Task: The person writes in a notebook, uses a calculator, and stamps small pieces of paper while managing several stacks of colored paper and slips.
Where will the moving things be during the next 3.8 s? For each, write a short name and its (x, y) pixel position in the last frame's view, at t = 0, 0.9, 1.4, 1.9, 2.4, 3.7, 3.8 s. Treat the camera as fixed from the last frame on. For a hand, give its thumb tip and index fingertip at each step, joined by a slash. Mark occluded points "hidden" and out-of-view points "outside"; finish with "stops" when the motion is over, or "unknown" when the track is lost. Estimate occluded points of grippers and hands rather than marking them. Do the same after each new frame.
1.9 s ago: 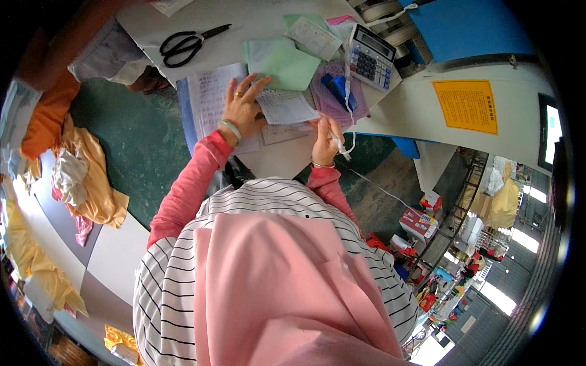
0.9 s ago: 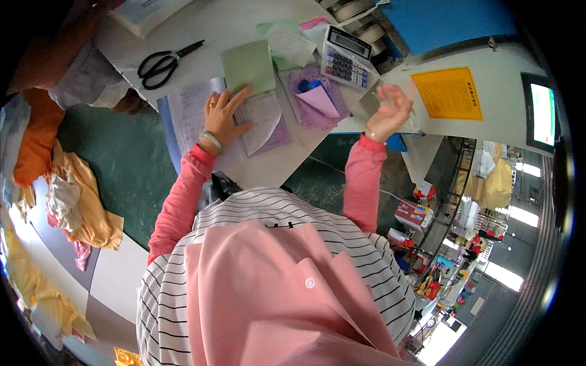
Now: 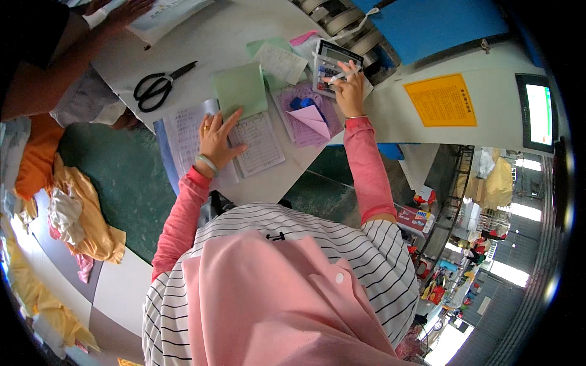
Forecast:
white pen on a string: (342, 75) (351, 73) (363, 85) (346, 88) (353, 93) (363, 95) (366, 100)
right hand: (336, 83)/(325, 82) (348, 76)/(342, 72) (360, 86)/(359, 81) (345, 91)/(334, 87) (350, 99)/(344, 96) (359, 94)/(355, 90) (356, 90)/(349, 85)

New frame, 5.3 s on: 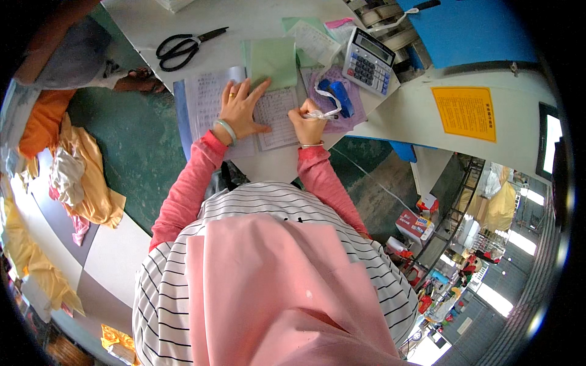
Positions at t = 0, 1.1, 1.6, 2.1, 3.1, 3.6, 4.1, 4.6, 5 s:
white pen on a string: (320, 116) (325, 119) (445, 101) (379, 76) (383, 69) (400, 75) (480, 118) (394, 94) (383, 77)
right hand: (294, 110)/(304, 117) (298, 110)/(306, 118) (442, 80)/(431, 69) (371, 76)/(360, 67) (372, 73)/(364, 68) (394, 77)/(389, 62) (485, 102)/(492, 96) (386, 95)/(378, 85) (375, 83)/(370, 77)

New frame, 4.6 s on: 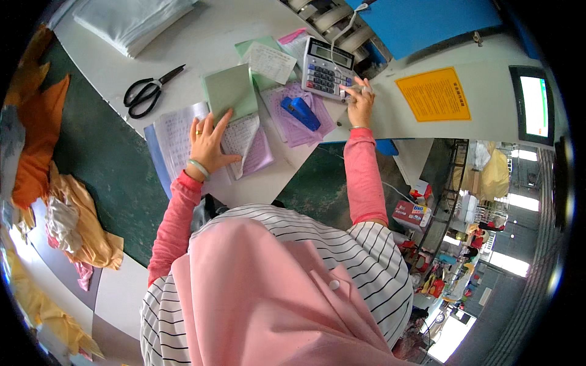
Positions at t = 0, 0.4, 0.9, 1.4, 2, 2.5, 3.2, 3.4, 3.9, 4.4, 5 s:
white pen on a string: (359, 94) (346, 80) (346, 81) (360, 97) (349, 97) (333, 81) (342, 85) (352, 90) (346, 95) (339, 94) (345, 98)
right hand: (351, 97)/(341, 89) (338, 88)/(332, 84) (343, 85)/(335, 78) (364, 100)/(363, 82) (348, 104)/(339, 90) (328, 89)/(318, 83) (339, 92)/(332, 85) (351, 96)/(344, 85) (347, 101)/(339, 94) (340, 98)/(329, 86) (342, 100)/(333, 91)

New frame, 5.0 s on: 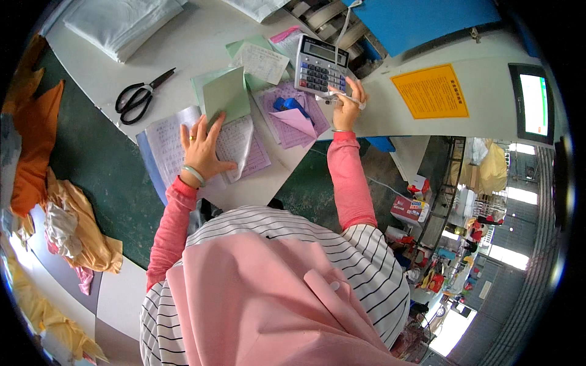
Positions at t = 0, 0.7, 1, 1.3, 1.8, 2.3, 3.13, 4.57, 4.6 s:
white pen on a string: (340, 95) (333, 71) (343, 91) (345, 99) (338, 91) (328, 76) (332, 83) (313, 121) (309, 123)
right hand: (337, 98)/(328, 89) (330, 77)/(319, 69) (348, 100)/(337, 85) (346, 107)/(335, 94) (337, 97)/(330, 90) (318, 81)/(312, 76) (328, 88)/(321, 82) (322, 111)/(306, 116) (309, 112)/(299, 119)

